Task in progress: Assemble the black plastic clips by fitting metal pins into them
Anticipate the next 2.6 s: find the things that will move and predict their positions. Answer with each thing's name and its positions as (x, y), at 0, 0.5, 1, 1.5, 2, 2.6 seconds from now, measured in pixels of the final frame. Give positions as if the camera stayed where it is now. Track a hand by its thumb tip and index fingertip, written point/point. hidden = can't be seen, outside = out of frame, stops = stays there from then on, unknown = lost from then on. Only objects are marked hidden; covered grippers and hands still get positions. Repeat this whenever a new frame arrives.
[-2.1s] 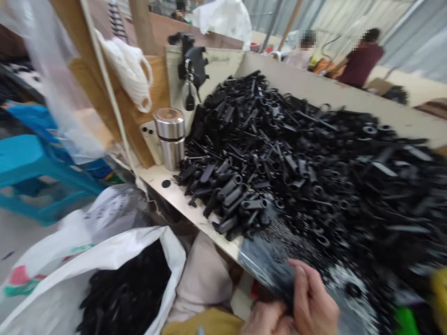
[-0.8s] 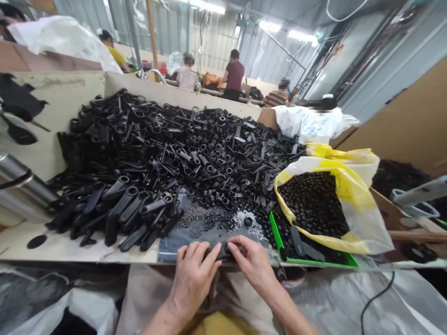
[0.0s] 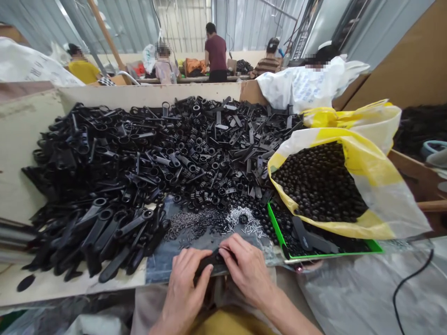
black plastic clip with ring end: (212, 260) (213, 260) (209, 267) (217, 268) (210, 263) (214, 268)
left hand: (207, 264)/(213, 255) (211, 266)/(217, 262) (209, 263)/(214, 272) (216, 278)/(221, 279) (211, 276)/(216, 253) (210, 279)/(222, 275)
right hand: (224, 247)/(220, 253) (215, 254)/(208, 250) (210, 255)/(203, 264) (223, 259)/(211, 260) (204, 272)/(200, 252) (205, 277)/(205, 267)

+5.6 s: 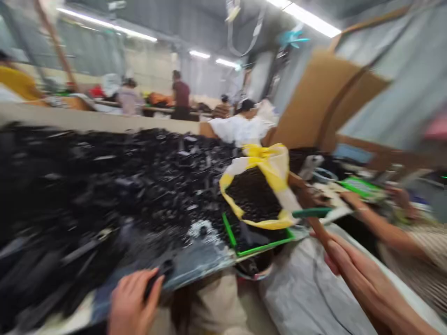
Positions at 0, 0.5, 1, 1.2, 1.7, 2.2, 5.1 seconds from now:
black plastic clip with ring end: (159, 277) (151, 292) (146, 304) (148, 301) (147, 299) (146, 300) (130, 255)
small hammer with green head and wooden handle: (318, 228) (178, 293) (175, 294) (176, 294) (173, 303) (168, 303) hidden
left hand: (159, 284)/(157, 277) (149, 294)/(152, 292) (131, 320)/(138, 331) (142, 301)/(149, 327) (145, 304)/(165, 317) (144, 306)/(159, 328) (122, 257)/(133, 268)
right hand: (321, 244)/(306, 246) (183, 304)/(175, 298) (182, 307)/(175, 297) (184, 306)/(175, 297) (184, 311)/(175, 301) (179, 315)/(169, 301) unknown

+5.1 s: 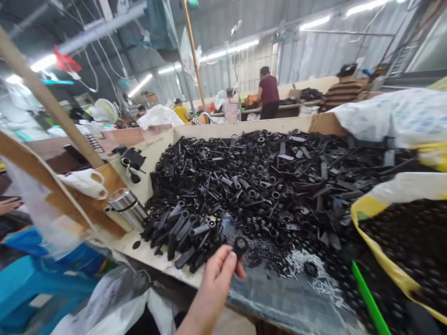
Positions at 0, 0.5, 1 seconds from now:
black plastic clip with ring end: (237, 250) (181, 212) hidden
left hand: (233, 250)/(239, 263) (184, 217)/(187, 211) (199, 210)/(203, 206)

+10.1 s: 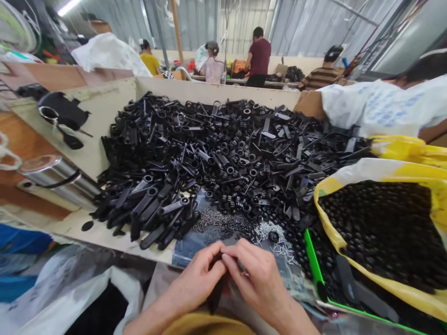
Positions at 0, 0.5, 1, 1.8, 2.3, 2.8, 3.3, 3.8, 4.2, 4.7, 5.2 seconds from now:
black plastic clip with ring end: (216, 282) (197, 285) (214, 282) (215, 250) (220, 249) (222, 260) (222, 261) (220, 268) (223, 268) (229, 275) (219, 263)
small black ribbed plastic ring: hidden hidden hidden (264, 210) (241, 242) (230, 251) (235, 246) (229, 255) (231, 261) (233, 271) (228, 252)
left hand: (234, 258)/(233, 265) (202, 235)/(226, 258) (229, 262)/(230, 239) (227, 246)/(227, 245) (230, 247)/(229, 240) (230, 267)/(231, 250) (229, 241)/(238, 258) (225, 270)/(240, 257) (237, 271)/(243, 262) (234, 281)/(243, 278) (226, 275)/(229, 257)
right hand: (228, 256)/(221, 259) (207, 255)/(203, 259) (227, 251)/(221, 250) (258, 211)/(258, 207) (250, 233)/(241, 226) (238, 246)/(230, 246) (240, 243)/(234, 244) (237, 251)/(229, 251) (239, 258)/(229, 255) (237, 268)/(237, 246) (230, 249)/(224, 241)

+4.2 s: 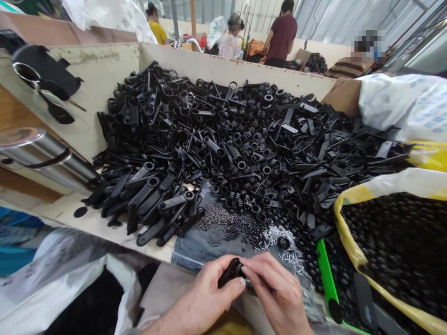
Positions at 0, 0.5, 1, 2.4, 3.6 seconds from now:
black plastic clip with ring end: (228, 275) (235, 284) (225, 269) (195, 272) (204, 253)
small black ribbed plastic ring: (237, 269) (240, 280) (234, 258) (203, 262) (210, 245)
left hand: (244, 281)/(250, 269) (241, 292)/(250, 288) (231, 283)/(234, 261) (212, 274)/(210, 275) (214, 250)/(214, 253)
right hand: (248, 268)/(238, 264) (244, 278)/(244, 251) (239, 257)/(231, 245) (252, 274)/(243, 261) (234, 250)/(227, 254)

